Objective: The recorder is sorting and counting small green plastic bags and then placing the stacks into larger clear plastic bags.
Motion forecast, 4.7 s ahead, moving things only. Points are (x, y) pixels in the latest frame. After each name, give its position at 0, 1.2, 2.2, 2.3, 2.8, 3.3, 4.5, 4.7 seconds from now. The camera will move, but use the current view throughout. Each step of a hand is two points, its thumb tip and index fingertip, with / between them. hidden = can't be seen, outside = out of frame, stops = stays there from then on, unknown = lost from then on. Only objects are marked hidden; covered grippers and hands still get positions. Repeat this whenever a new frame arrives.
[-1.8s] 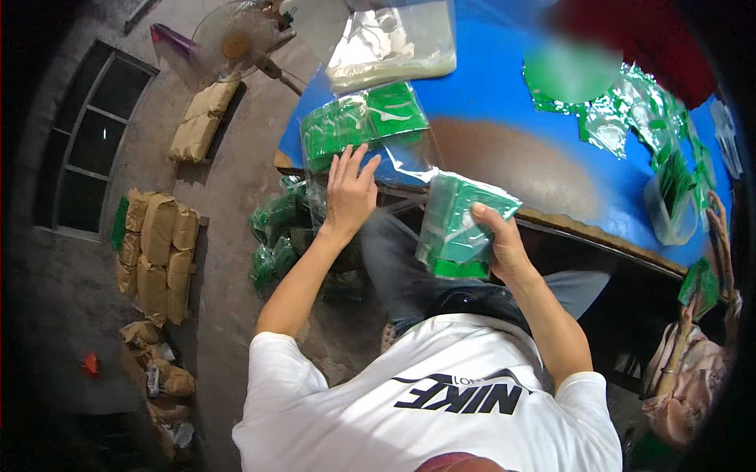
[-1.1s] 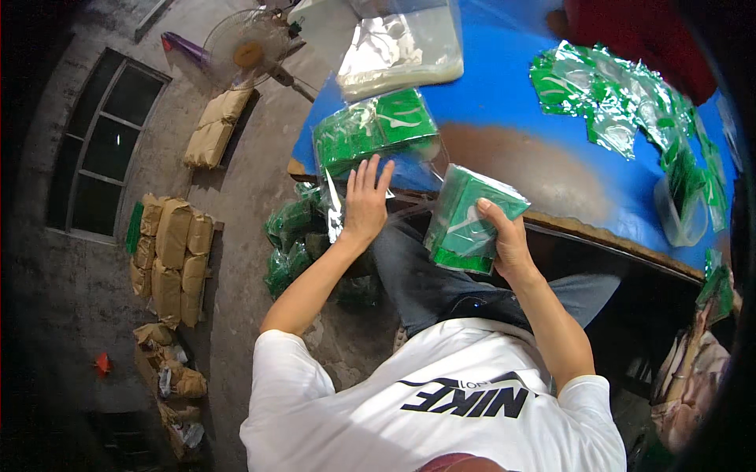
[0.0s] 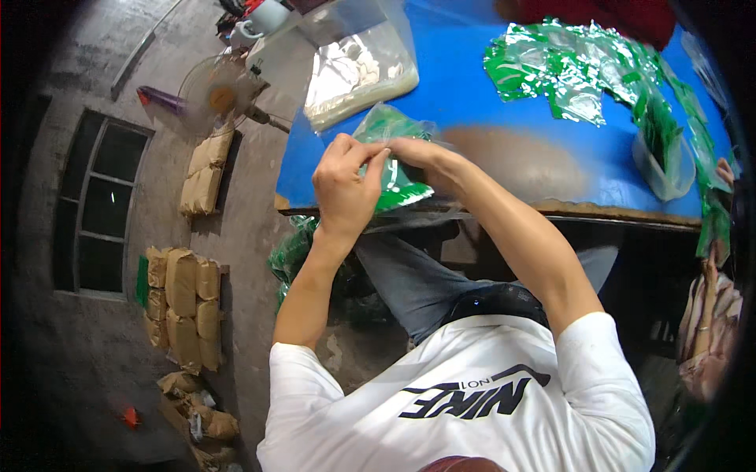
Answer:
large clear plastic bag of green bags: (390, 147) (401, 174) (421, 177) (427, 174) (427, 173) (430, 174) (434, 173) (437, 167)
stack of small green plastic bags: (399, 183) (399, 157) (426, 137) (433, 134) (438, 132) (438, 132) (446, 129) (449, 126)
left hand: (377, 155)/(377, 149) (367, 182)/(366, 173) (397, 160)/(392, 129) (396, 161)/(393, 131) (408, 136)/(410, 120) (400, 142)/(403, 124) (416, 154)/(405, 119) (416, 151)/(409, 119)
right hand: (368, 152)/(359, 164) (399, 175)/(410, 206) (453, 118)/(460, 137) (470, 110)/(466, 132) (462, 115)/(466, 130) (457, 122)/(472, 141) (471, 167)/(478, 139) (482, 158)/(483, 137)

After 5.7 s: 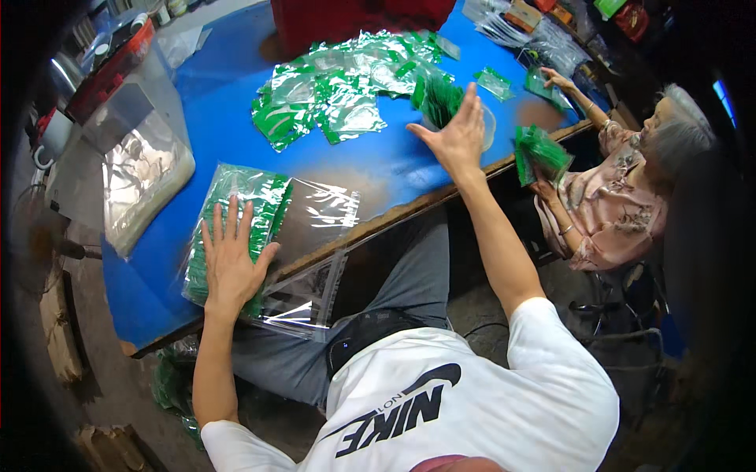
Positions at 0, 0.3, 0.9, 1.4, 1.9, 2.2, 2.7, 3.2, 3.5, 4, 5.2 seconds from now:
large clear plastic bag of green bags: (250, 240) (218, 247) (172, 255) (172, 255) (172, 255) (172, 255) (172, 255) (172, 255) (173, 258) (179, 259) (194, 263)
stack of small green plastic bags: (439, 99) (458, 106) (289, 203) (278, 187) (285, 194) (259, 200) (265, 256) (262, 271) (278, 202) (282, 186) (184, 251)
left hand: (272, 244)/(247, 203) (227, 261)/(211, 219) (302, 227)/(269, 175) (303, 226)/(242, 173) (306, 224)/(269, 182) (285, 229)/(272, 202) (197, 243)/(236, 195) (243, 288)/(198, 259) (201, 308)/(184, 284) (211, 286)/(207, 277) (243, 219)/(236, 210)
right hand: (420, 116)/(470, 86) (467, 103)/(471, 104) (307, 213)/(293, 175) (301, 229)/(290, 165) (310, 234)/(294, 174) (297, 231)/(305, 164) (307, 246)/(309, 177) (305, 253)/(306, 180) (313, 205)/(332, 145) (312, 175)/(318, 140) (218, 216)/(207, 219)

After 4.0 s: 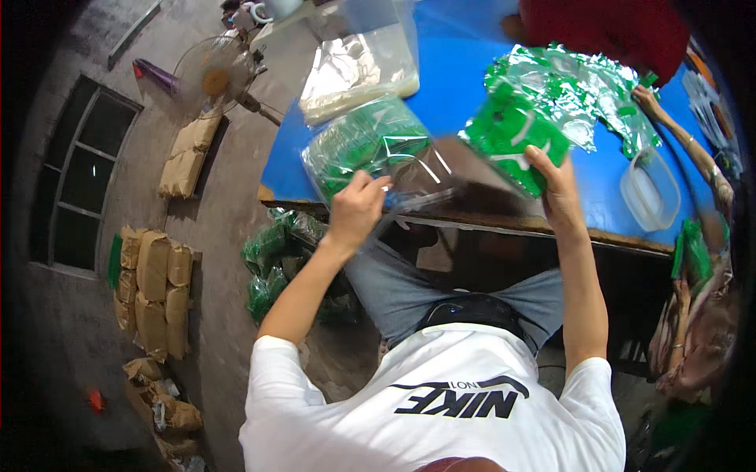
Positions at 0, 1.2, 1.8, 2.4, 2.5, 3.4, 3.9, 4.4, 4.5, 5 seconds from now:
large clear plastic bag of green bags: (369, 151) (383, 161) (407, 168) (415, 178) (417, 177) (416, 151) stops
stack of small green plastic bags: (515, 139) (394, 143) (409, 139) (431, 139) (433, 139) hidden hidden hidden hidden hidden
thin clear adhesive backing strip: hidden hidden hidden hidden hidden (426, 242) (411, 249) (568, 294) (585, 317) hidden
left hand: (388, 187)/(389, 178) (457, 149)/(454, 139) (349, 131)/(372, 128) (390, 183)/(379, 133) (397, 183)/(386, 132) (383, 248)/(369, 238) (355, 228)/(340, 214) (367, 141)/(351, 127) (357, 158)/(347, 148) (378, 229)/(386, 221)
right hand: (530, 149)/(542, 126) (431, 136)/(417, 134) (419, 148)/(442, 134) (458, 156)/(455, 158) (466, 135)/(456, 142) (391, 215)/(382, 204) (394, 258)/(394, 249) (572, 325)/(577, 320) (587, 344)/(591, 340) (510, 188)/(501, 181)

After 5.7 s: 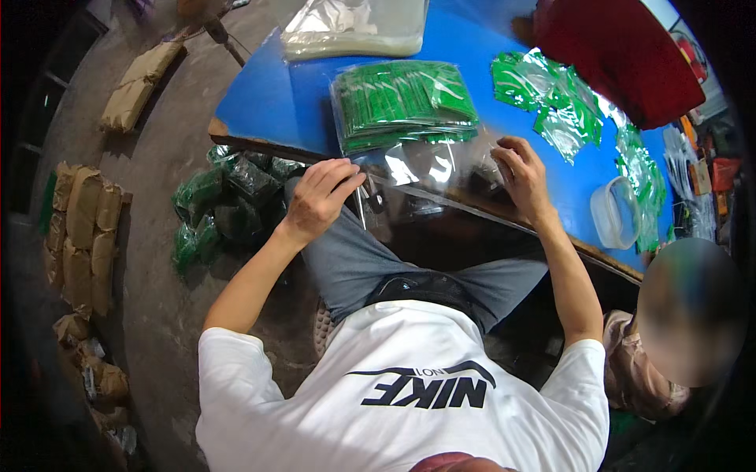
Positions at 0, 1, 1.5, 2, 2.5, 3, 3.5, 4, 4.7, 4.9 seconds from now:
large clear plastic bag of green bags: (405, 112) (421, 98) (435, 96) (425, 99) (423, 150) (415, 147) (411, 183) (202, 235) hidden hidden
stack of small green plastic bags: hidden hidden (631, 186) (631, 186) (631, 186) (631, 186) (631, 186) (631, 186) (611, 150) (485, 127)
left hand: (343, 188)/(357, 177) (302, 34)/(308, 36) (338, 33)/(346, 32) (330, 39)/(328, 51) (325, 134)/(324, 155) (352, 105)/(321, 90) (326, 180)/(340, 176) (213, 248)/(229, 235) (448, 164)/(394, 72) (479, 165)/(464, 75)
right hand: (497, 159)/(496, 151) (532, 53)/(527, 54) (537, 65)/(531, 67) (520, 58)/(517, 79) (497, 160)/(486, 180) (477, 119)/(500, 111) (443, 114)/(447, 133) (604, 172)/(654, 190) (625, 159)/(619, 151) (508, 129)/(501, 114)

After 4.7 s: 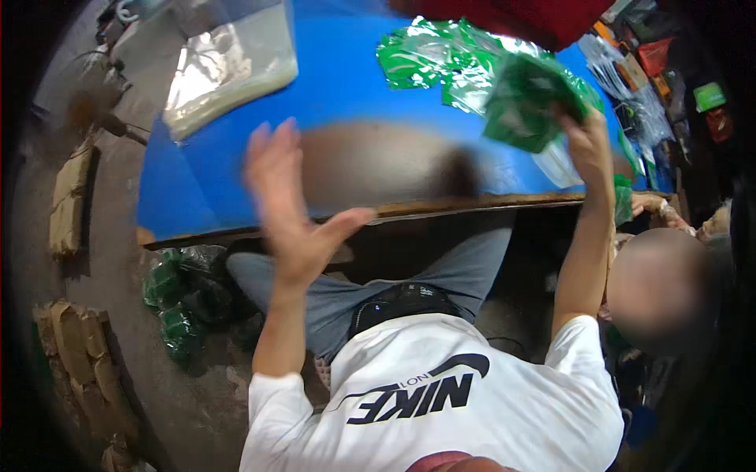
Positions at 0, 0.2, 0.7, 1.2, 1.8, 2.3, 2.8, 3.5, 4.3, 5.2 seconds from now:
stack of small green plastic bags: (529, 104) (381, 142) (350, 149) (346, 153) (342, 135) (348, 147) (349, 146) (357, 148) (402, 198) (395, 184)
left hand: (351, 212)/(259, 138) (389, 182)/(339, 93) (350, 188)/(325, 125) (350, 202)/(336, 135) (354, 183)/(319, 117) (357, 193)/(344, 150) (361, 192)/(338, 141) (366, 192)/(347, 139) (359, 196)/(398, 173) (370, 196)/(345, 124)
right hand: (548, 107)/(539, 99) (406, 132)/(394, 116) (360, 184)/(370, 108) (359, 189)/(366, 116) (357, 181)/(372, 107) (363, 197)/(369, 134) (366, 195)/(380, 114) (400, 149)/(410, 108) (392, 170)/(375, 171) (388, 207)/(401, 142)

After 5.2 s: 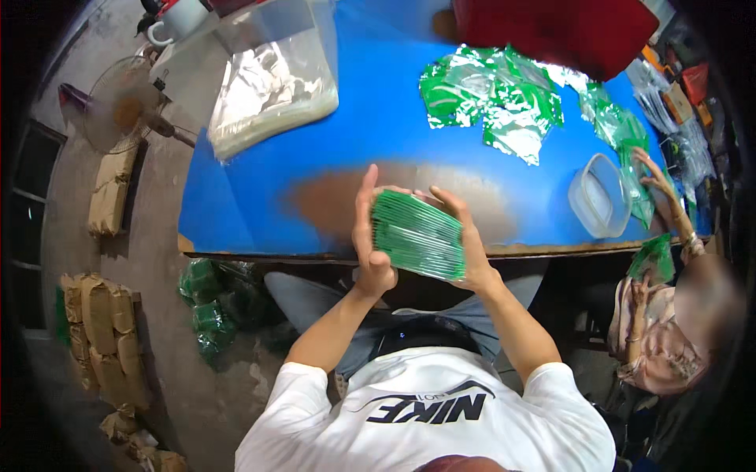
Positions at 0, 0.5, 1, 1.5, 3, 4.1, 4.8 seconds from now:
stack of small green plastic bags: (417, 235) (412, 251) (418, 253) (418, 257) (461, 274) (402, 251) (400, 239)
left hand: (383, 254)/(376, 166) (372, 301)/(359, 186) (376, 308)/(359, 188) (383, 313)/(361, 188) (440, 263)/(435, 225) (335, 196)/(323, 176) (350, 208)/(369, 194)
right hand: (411, 253)/(431, 187) (407, 272)/(422, 213) unknown

